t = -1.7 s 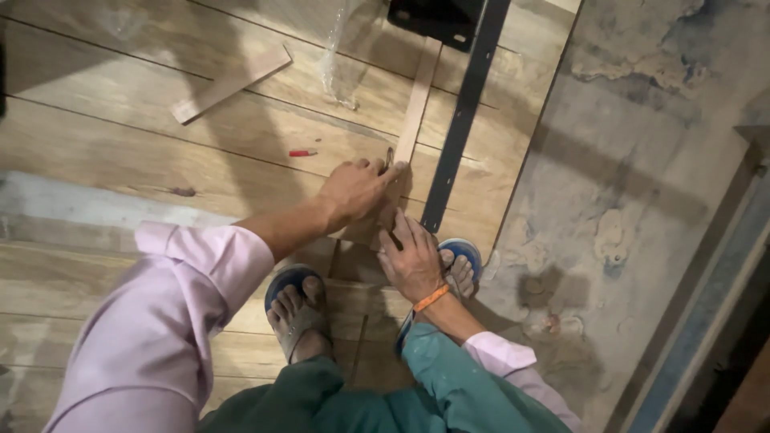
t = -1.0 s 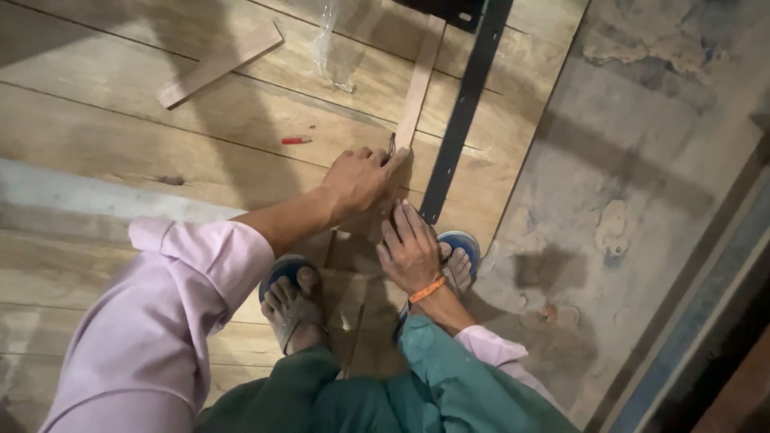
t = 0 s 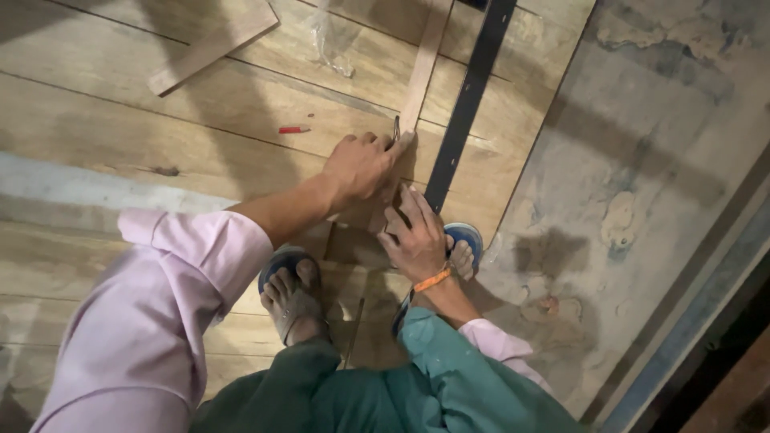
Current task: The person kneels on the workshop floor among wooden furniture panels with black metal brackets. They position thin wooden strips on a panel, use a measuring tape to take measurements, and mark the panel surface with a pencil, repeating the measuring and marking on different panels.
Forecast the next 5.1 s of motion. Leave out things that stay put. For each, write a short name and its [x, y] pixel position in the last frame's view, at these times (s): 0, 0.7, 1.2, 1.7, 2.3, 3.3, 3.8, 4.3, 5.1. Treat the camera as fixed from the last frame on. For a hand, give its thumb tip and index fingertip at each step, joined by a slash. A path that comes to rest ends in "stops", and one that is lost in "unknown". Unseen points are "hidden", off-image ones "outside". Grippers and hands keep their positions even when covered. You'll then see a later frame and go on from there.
long thin wooden strip: [411, 108] [410, 108] [409, 107] [409, 105] [408, 105] [408, 104] [407, 105] [402, 114] [396, 130]
left hand: [388, 191]/[409, 131] [386, 185]/[414, 138] [382, 182]/[412, 134] [387, 173]/[411, 134] [380, 174]/[412, 136] [386, 169]/[411, 135] [377, 188]/[412, 135] [379, 186]/[402, 139] [328, 266]/[329, 252]
right hand: [384, 236]/[388, 208] [383, 231]/[373, 208] [383, 231]/[375, 209] [381, 231]/[373, 207] [379, 232]/[369, 206] [377, 234]/[372, 210] [382, 227]/[373, 205] [379, 236]/[374, 215] [390, 210]/[366, 195]

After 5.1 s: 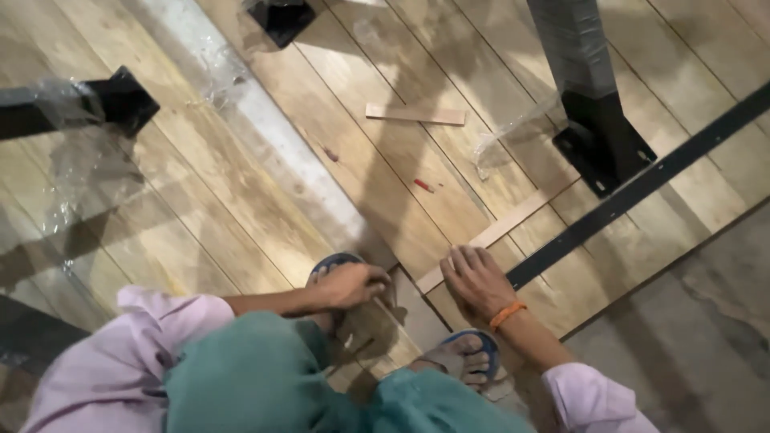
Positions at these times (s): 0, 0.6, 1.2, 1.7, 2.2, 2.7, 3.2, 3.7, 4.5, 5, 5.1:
long thin wooden strip: [499, 229] [437, 185] outside outside outside outside outside outside outside outside outside
measuring tape: hidden [277, 180] [47, 35] outside outside hidden hidden hidden hidden hidden hidden
left hand: [378, 289]/[384, 282] [304, 144]/[320, 160] outside outside outside outside outside outside stops
right hand: [456, 280]/[447, 257] [383, 191]/[365, 158] [410, 107]/[404, 75] outside outside outside outside outside outside stops

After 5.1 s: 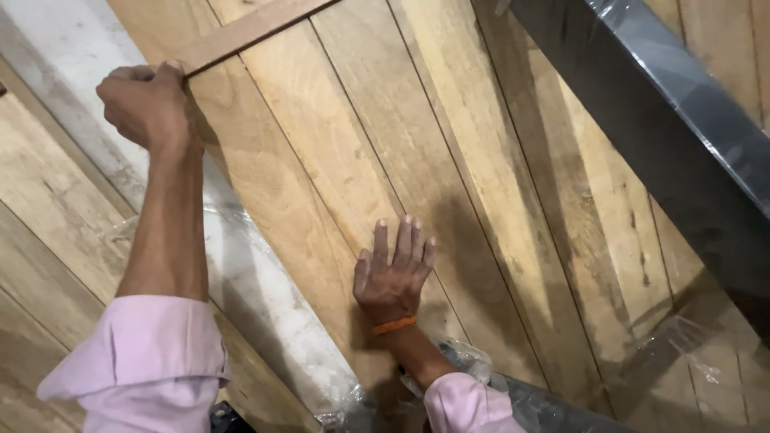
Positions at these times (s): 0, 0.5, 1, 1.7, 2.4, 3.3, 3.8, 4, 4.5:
long thin wooden strip: [306, 6] [318, 2] [303, 11] [291, 11] [292, 6] [290, 8] [283, 12] [272, 18] [236, 72]
measuring tape: hidden hidden hidden hidden [158, 95] [160, 103] [165, 101] [165, 102] [162, 111]
small thin metal tool: hidden [128, 73] [141, 64] hidden hidden hidden hidden hidden hidden
left hand: [173, 65]/[163, 78] [176, 73]/[171, 82] [194, 87]/[148, 54] [183, 75]/[154, 50] [184, 82]/[136, 59] [186, 88]/[158, 68] [190, 89]/[152, 63] [192, 91]/[162, 61] [200, 113]/[169, 101]

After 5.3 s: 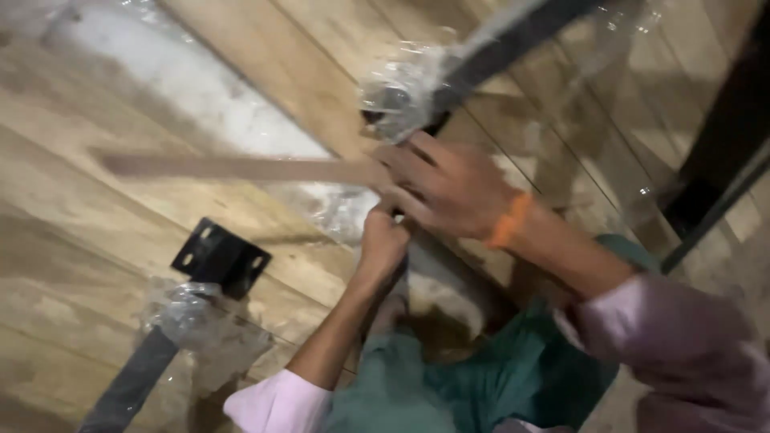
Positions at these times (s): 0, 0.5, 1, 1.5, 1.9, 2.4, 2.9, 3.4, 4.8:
long thin wooden strip: [259, 170] [633, 282] [634, 292] [615, 283] [623, 282] [621, 283] [619, 283] [627, 286] outside
small thin metal tool: hidden [461, 225] [530, 261] [534, 290] [537, 312] [529, 316] [529, 317] hidden [480, 204]
left hand: [415, 209]/[413, 199] [475, 256]/[468, 245] [535, 296]/[518, 279] [525, 343]/[509, 330] [539, 333]/[528, 316] [532, 338]/[519, 327] [530, 339]/[520, 328] [539, 339]/[529, 326] [496, 233]/[478, 221]
right hand: [390, 187]/[378, 147] [687, 341]/[697, 318] [603, 323]/[624, 315] [557, 357]/[582, 331] [560, 349]/[584, 323] [560, 350]/[580, 324] [560, 350]/[579, 325] [568, 340]/[592, 316] outside

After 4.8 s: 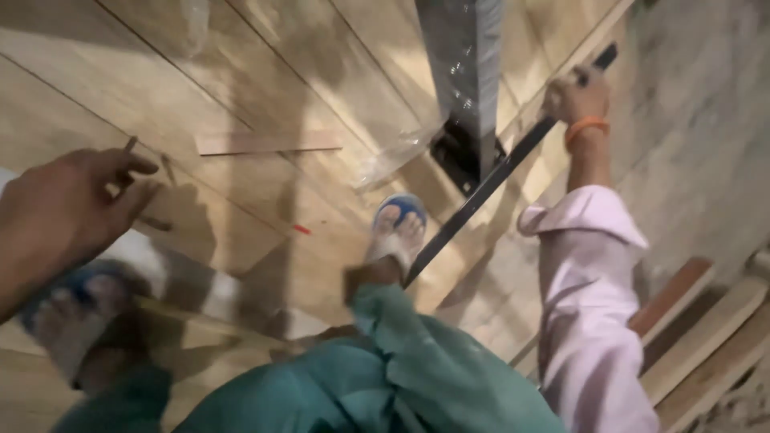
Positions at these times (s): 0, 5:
long thin wooden strip: [565, 70] [511, 41]
right hand: [554, 84]/[569, 71] outside

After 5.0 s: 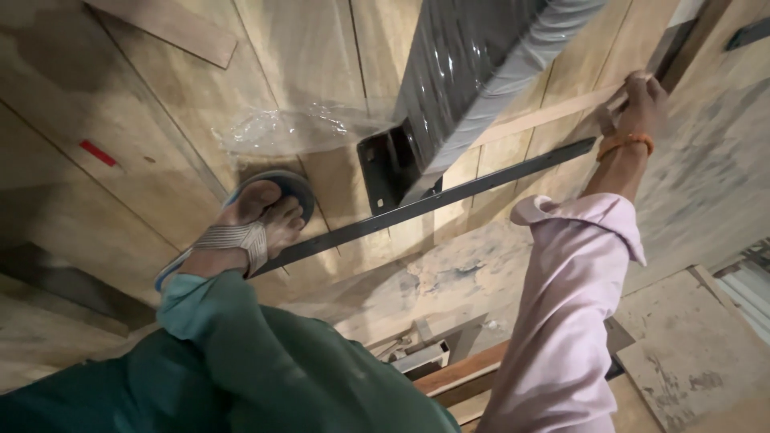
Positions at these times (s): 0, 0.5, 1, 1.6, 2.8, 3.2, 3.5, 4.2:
measuring tape: hidden hidden hidden outside [153, 294] [211, 263] [193, 241] [195, 271]
right hand: [637, 76]/[639, 72] [631, 75]/[632, 86] [658, 101]/[641, 103] outside outside [49, 363]/[28, 358] outside [56, 335]/[51, 328]

